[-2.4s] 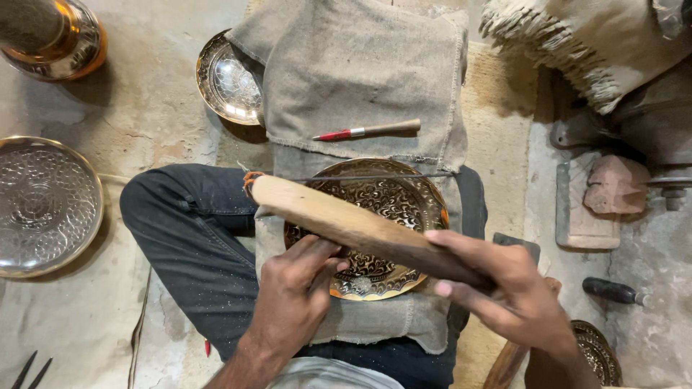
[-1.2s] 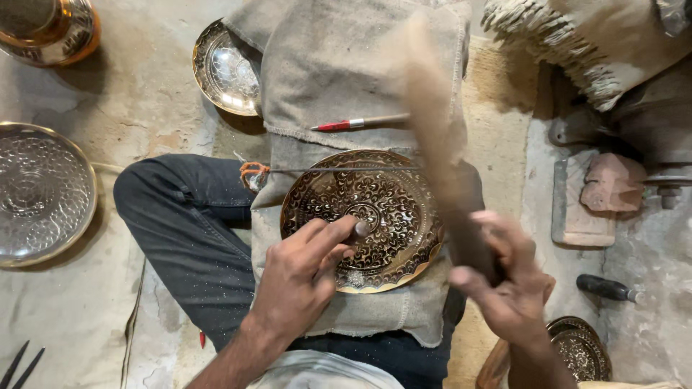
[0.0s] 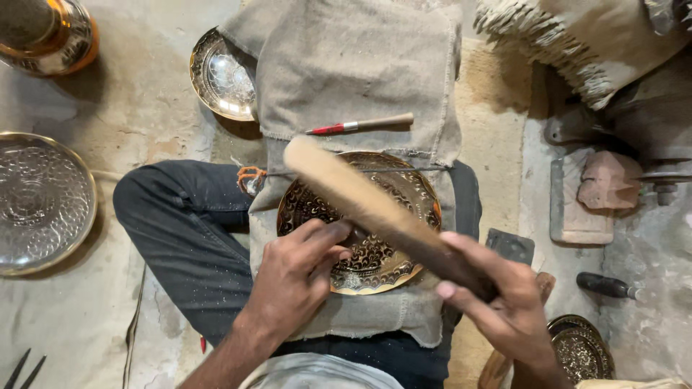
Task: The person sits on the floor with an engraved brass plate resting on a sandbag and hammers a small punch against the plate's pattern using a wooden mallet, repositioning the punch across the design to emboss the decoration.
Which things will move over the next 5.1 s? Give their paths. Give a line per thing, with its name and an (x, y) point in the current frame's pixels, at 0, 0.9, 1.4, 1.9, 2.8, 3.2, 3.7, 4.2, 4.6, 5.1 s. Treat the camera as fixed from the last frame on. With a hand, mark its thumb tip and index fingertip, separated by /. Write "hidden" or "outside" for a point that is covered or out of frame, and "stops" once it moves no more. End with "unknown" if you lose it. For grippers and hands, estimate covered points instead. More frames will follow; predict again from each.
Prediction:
wooden mallet stick: (389, 219) (400, 226) (435, 209) (413, 221) (412, 129) (380, 189) (401, 141) (391, 213) (395, 198) (401, 221)
small metal punch: (356, 233) (362, 233) (366, 232) (368, 232) (338, 230) (358, 227) (359, 224) (363, 225) stops
left hand: (332, 253)/(353, 222) (331, 250)/(358, 220) (331, 252)/(360, 225) (330, 253)/(359, 221) (349, 249)/(349, 224) (357, 243)/(363, 217) (351, 243)/(361, 222) (353, 246)/(363, 222) (354, 244)/(368, 218) (353, 245)/(370, 224)
right hand: (443, 292)/(451, 243) (442, 300)/(452, 254) (445, 300)/(461, 251) (445, 303)/(458, 255) (434, 226)/(465, 191) (447, 263)/(458, 205) (469, 258)/(460, 199) (468, 271)/(464, 199) (472, 278)/(467, 210) (471, 278)/(466, 218)

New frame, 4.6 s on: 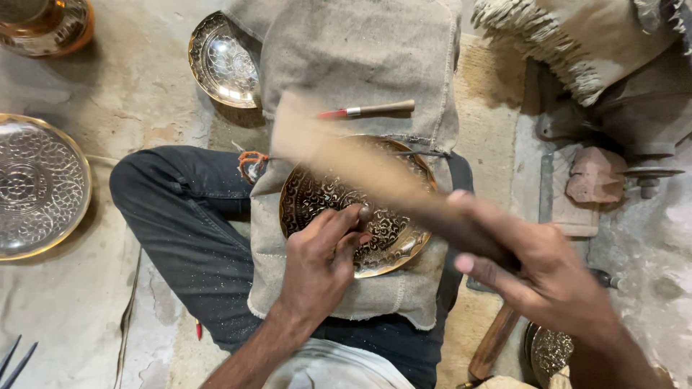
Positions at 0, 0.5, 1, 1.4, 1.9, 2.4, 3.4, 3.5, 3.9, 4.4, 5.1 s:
wooden mallet stick: (391, 189) (398, 212) (396, 208) (387, 206) (387, 204) (394, 206) (382, 190) (388, 156) (386, 198) (377, 198) (438, 115)
right hand: (466, 267)/(462, 201) (464, 267)/(461, 209) (466, 267)/(456, 213) (461, 246)/(456, 192) (459, 246)/(449, 198) (460, 253)/(452, 201) (446, 245)/(450, 190) (446, 236)/(447, 179) (447, 240)/(436, 189) (459, 236)/(451, 189) (459, 235)/(457, 189)

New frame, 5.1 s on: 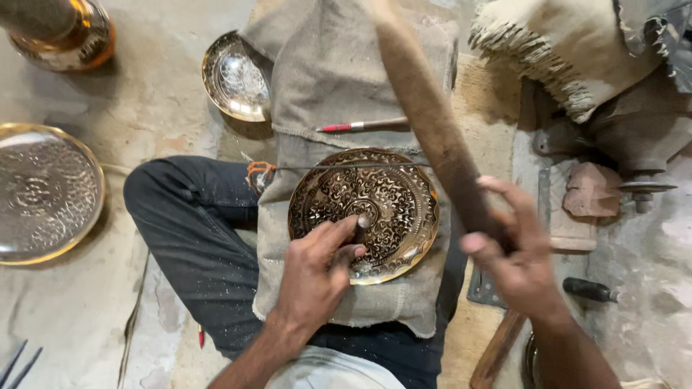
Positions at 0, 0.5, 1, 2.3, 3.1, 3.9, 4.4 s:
wooden mallet stick: (438, 130) (439, 145) (391, 213) (379, 183) (477, 144) (436, 165) (389, 210)
left hand: (350, 248)/(362, 220) (353, 249)/(365, 220) (348, 251)/(365, 222) (351, 230)/(360, 207) (347, 236)/(362, 212) (342, 239)/(364, 209) (343, 233)/(363, 212)
right hand: (459, 246)/(456, 201) (464, 253)/(465, 203) (456, 263)/(455, 211) (457, 213)/(454, 196) (460, 216)/(462, 210) (464, 244)/(459, 213) (467, 255)/(464, 225)

